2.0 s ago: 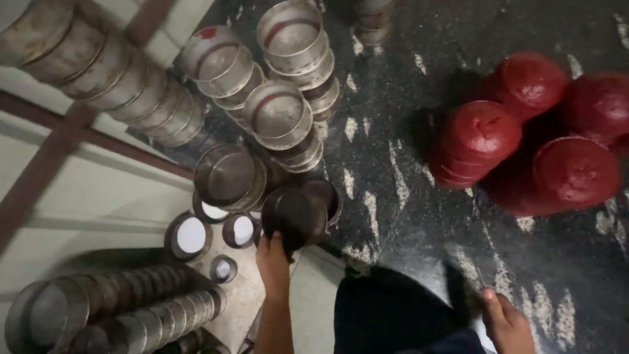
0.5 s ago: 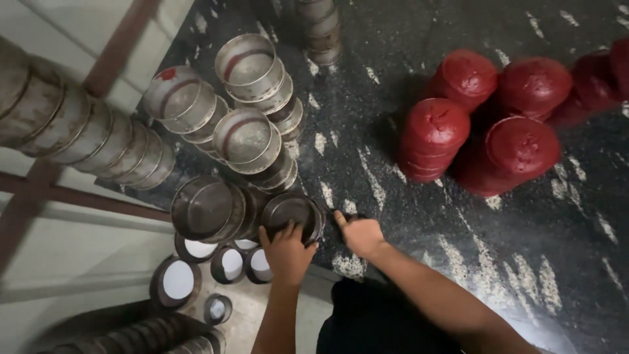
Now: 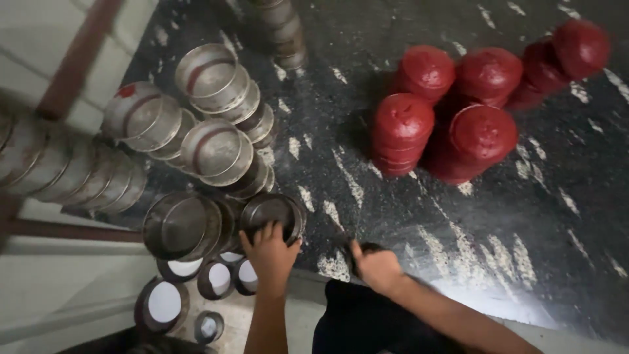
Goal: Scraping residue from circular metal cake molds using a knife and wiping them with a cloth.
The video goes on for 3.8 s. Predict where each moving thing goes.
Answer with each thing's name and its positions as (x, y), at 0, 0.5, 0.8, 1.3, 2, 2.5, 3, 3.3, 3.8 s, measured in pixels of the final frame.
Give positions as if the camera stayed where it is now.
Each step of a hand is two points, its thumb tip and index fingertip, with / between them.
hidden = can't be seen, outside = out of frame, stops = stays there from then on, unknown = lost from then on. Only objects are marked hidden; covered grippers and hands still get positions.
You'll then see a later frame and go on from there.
black-handled knife: (346, 241) (405, 236) (314, 268) (512, 270) (503, 293) (578, 297) outside (434, 242) (605, 258)
dark round cake mold: (269, 219) (262, 208) (267, 208) (268, 210) (305, 214) stops
left hand: (298, 241)/(280, 223) (290, 235)/(276, 219) (282, 221)/(270, 205) (268, 221)/(259, 210) (319, 215)/(310, 199) (353, 221)/(341, 202) (339, 227)/(329, 210) (375, 220)/(363, 198) (304, 224)/(294, 213)
right hand: (364, 261)/(357, 235) (402, 252)/(412, 229) (324, 281)/(312, 261) (486, 284)/(507, 280) (501, 308)/(507, 294) (559, 307)/(586, 292) (613, 282)/outside (436, 256)/(434, 243) (585, 268)/(603, 266)

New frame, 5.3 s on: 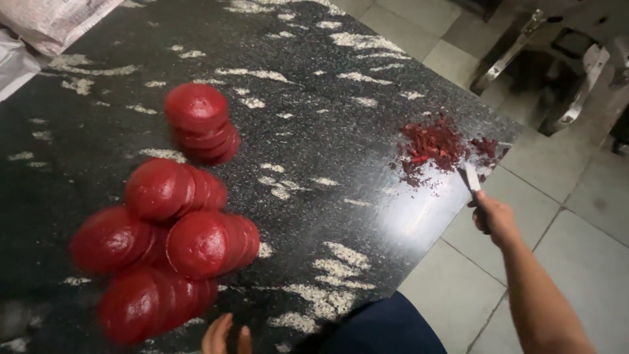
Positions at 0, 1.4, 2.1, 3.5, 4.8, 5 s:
black-handled knife: (474, 192) (339, 293) (333, 290) (327, 276) (331, 276) (327, 305)
left hand: (245, 325)/(228, 316) (275, 277)/(323, 238) (317, 312)/(308, 253) outside/(323, 265) (238, 309)/(297, 255) (225, 299)/(279, 243)
right hand: (484, 190)/(474, 202) (353, 296)/(355, 288) (346, 284)/(351, 290) (336, 283)/(344, 277) (333, 275)/(343, 272) (331, 304)/(343, 301)

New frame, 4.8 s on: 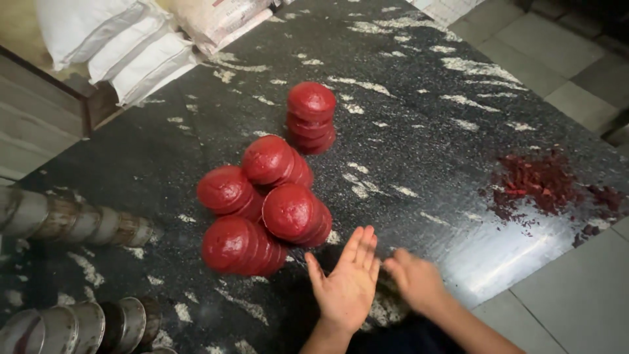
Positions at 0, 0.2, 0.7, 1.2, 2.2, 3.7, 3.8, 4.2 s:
black-handled knife: (385, 264) (376, 286) hidden hidden hidden hidden (361, 307) (404, 256)
left hand: (305, 253)/(363, 227) (296, 243)/(349, 213) (302, 253)/(360, 221) (330, 297)/(392, 325) (325, 308)/(367, 323) (299, 257)/(348, 226) (301, 247)/(353, 221) (313, 247)/(375, 241)
right hand: (387, 262)/(397, 264) (380, 285)/(391, 288) (395, 241)/(400, 250) (397, 254)/(404, 259) (411, 271)/(411, 280) (408, 271)/(409, 279) (379, 304)/(386, 302) (405, 253)/(410, 260)

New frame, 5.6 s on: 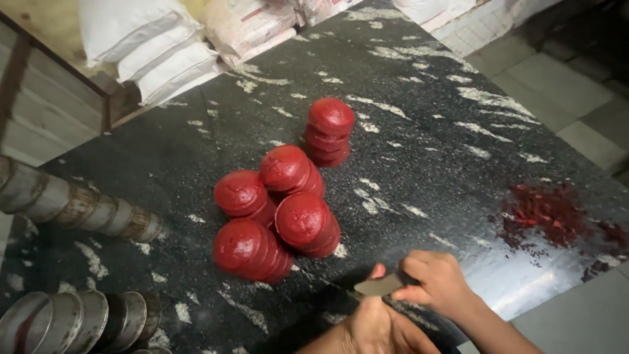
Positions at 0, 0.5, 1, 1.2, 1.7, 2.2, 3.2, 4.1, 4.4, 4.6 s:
black-handled knife: (391, 283) (397, 300) (398, 268) (404, 306) (422, 247) (389, 247) (430, 292) (406, 290) (395, 275) (396, 281)
right hand: (393, 299)/(414, 277) (413, 299)/(407, 290) (404, 277)/(415, 268) (416, 304)/(429, 293) (420, 257)/(422, 267) (437, 253)/(398, 246) (458, 270)/(411, 221) (415, 329)/(409, 267) (408, 324)/(400, 288) (420, 295)/(417, 266)

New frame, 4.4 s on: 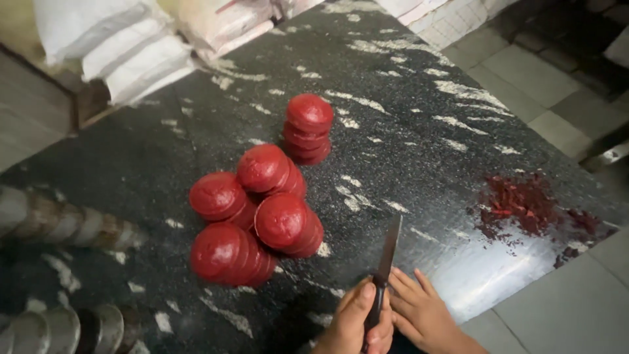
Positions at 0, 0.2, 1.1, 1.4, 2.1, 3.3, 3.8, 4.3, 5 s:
black-handled knife: (383, 273) (384, 279) (411, 298) (455, 331) (545, 280) hidden hidden hidden (182, 344)
left hand: (368, 286)/(383, 308) (372, 280)/(385, 301) (407, 335)/(404, 306) (414, 353)/(413, 335) outside outside outside outside outside
right hand: (394, 321)/(387, 285) (406, 292)/(404, 263) (417, 308)/(411, 299) (464, 346)/(472, 340) (553, 279)/(542, 291) unknown

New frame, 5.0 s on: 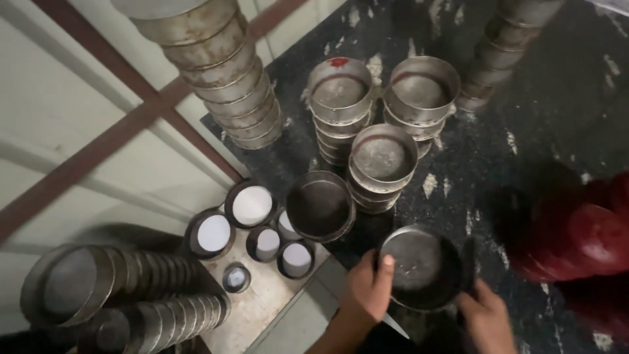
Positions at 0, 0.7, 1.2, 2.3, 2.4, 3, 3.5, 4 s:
black-handled knife: (471, 275) (359, 165) (360, 174) (357, 198) (358, 198) (363, 200) (363, 217) (354, 213)
dark round cake mold: (421, 267) (311, 179) (309, 183) (313, 185) (314, 184) (319, 179) (325, 184) (311, 182)
dark round cake mold: (421, 277) (309, 197) (308, 199) (313, 201) (313, 199) (317, 194) (324, 200) (313, 197)
stack of dark cake molds: (321, 207) (321, 207) (317, 225) (320, 226) (319, 225) (322, 222) (324, 227) (318, 222)
left hand: (386, 254)/(381, 250) (267, 172)/(283, 187) (252, 197)/(267, 187) (270, 210)/(290, 194) (271, 210)/(290, 194) (278, 210)/(293, 195) (283, 216)/(297, 198) (286, 214)/(292, 200)
right hand: (460, 294)/(455, 278) (355, 196)/(346, 188) (359, 205)/(352, 196) (352, 221)/(340, 203) (353, 221)/(341, 203) (357, 222)/(347, 207) (356, 230)/(349, 214) (348, 231)/(340, 218)

